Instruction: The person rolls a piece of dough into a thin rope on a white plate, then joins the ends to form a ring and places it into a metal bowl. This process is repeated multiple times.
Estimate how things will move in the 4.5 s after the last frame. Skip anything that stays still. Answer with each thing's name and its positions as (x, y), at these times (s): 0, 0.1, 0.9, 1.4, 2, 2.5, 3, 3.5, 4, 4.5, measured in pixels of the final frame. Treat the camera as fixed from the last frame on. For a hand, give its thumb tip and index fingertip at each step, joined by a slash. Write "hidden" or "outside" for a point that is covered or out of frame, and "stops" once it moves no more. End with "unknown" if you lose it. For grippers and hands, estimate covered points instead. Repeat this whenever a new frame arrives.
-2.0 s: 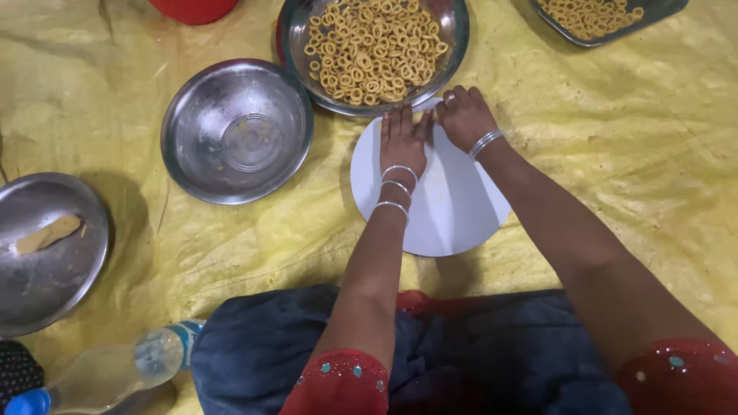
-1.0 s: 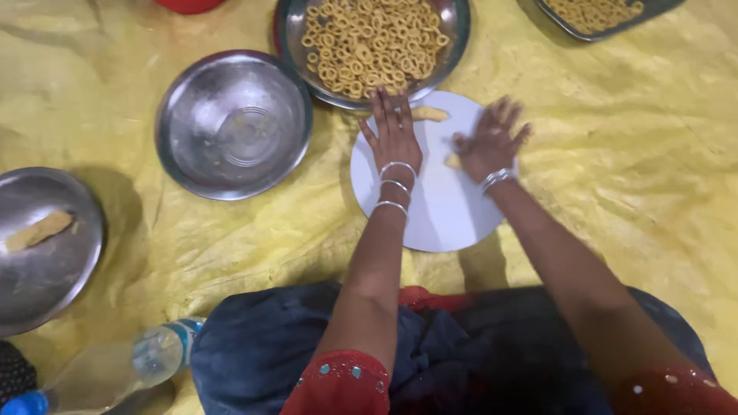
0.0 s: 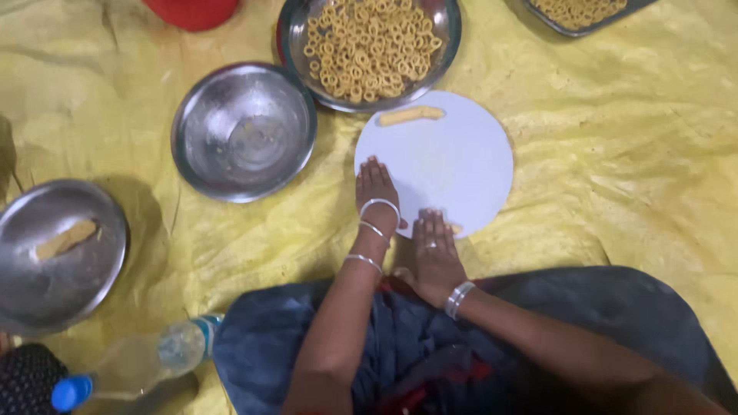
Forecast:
small dough piece / thin dough rope: (450, 228) (456, 224) (458, 224) (460, 224) (465, 221) (457, 211) (450, 202) (440, 198) (444, 153) (440, 208)
left hand: (400, 227)/(379, 162) (397, 226)/(381, 163) (392, 190)/(384, 162) (392, 189)/(382, 162) (395, 189)/(383, 163) (397, 194)/(385, 163) (398, 186)/(386, 159) (389, 195)/(378, 153) (386, 232)/(375, 159) (386, 232)/(374, 156)
right hand: (404, 261)/(426, 213) (408, 253)/(430, 207) (430, 177)/(467, 136) (414, 249)/(428, 199) (412, 244)/(426, 193) (428, 172)/(457, 124) (445, 202)/(477, 163) (422, 214)/(453, 163) (432, 120)/(474, 80) (407, 223)/(431, 171)

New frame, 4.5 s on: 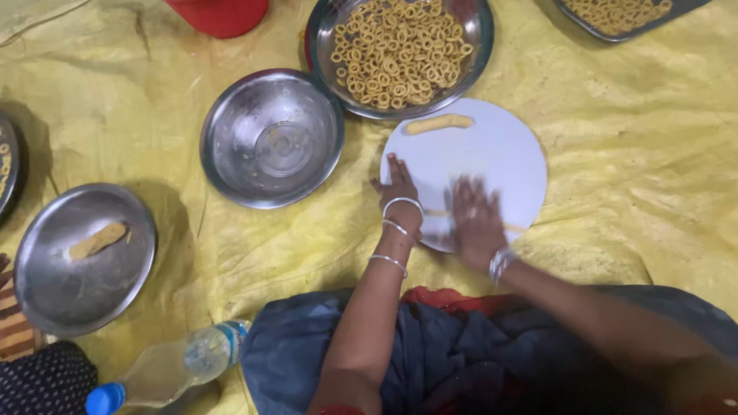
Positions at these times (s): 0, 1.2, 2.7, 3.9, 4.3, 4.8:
small dough piece / thin dough rope: (470, 220) (472, 163) (481, 159) (472, 188) (464, 159) (455, 189)
left hand: (414, 243)/(402, 166) (412, 241)/(402, 173) (414, 239)/(402, 173) (407, 182)/(404, 169) (405, 189)/(404, 167) (401, 211)/(387, 196)
right hand: (435, 235)/(461, 182) (471, 142)/(506, 101) (486, 134)/(517, 94) (496, 177)/(516, 143) (471, 142)/(509, 94) (465, 174)/(497, 124)

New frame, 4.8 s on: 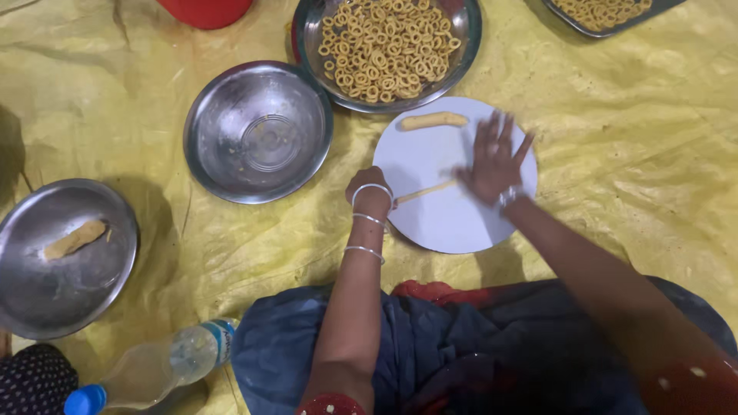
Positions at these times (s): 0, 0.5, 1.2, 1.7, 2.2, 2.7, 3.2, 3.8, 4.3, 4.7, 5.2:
small dough piece / thin dough rope: (444, 186) (446, 210) (443, 185) (448, 166) (444, 217) (447, 178) (446, 163) (448, 199) (443, 188) (446, 202) (446, 204)
left hand: (391, 207)/(377, 192) (375, 184)/(374, 180) (374, 188)/(372, 183) (364, 180)/(364, 179) (363, 178)/(361, 174) (361, 177)/(359, 176) (360, 174)/(358, 173) (360, 168)/(360, 169) (373, 168)/(364, 169) stops
right hand: (454, 171)/(486, 121) (441, 234)/(458, 178) (443, 186)/(463, 134) (460, 143)/(497, 104) (455, 238)/(479, 188) (459, 214)/(476, 169) (456, 180)/(475, 138) (471, 230)/(495, 185) (466, 220)/(485, 167) (415, 248)/(426, 195) (405, 255)/(424, 200)

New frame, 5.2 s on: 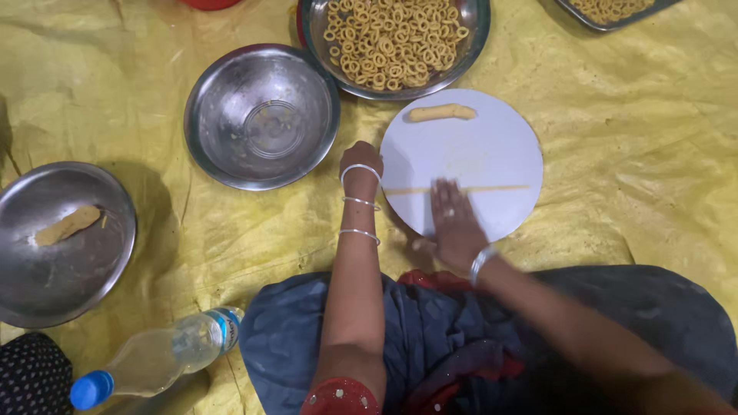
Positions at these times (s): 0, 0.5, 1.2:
small dough piece / thin dough rope: (457, 189) (452, 167) (459, 175)
right hand: (415, 240)/(434, 185) (392, 199)/(405, 149) (394, 211)/(406, 158)

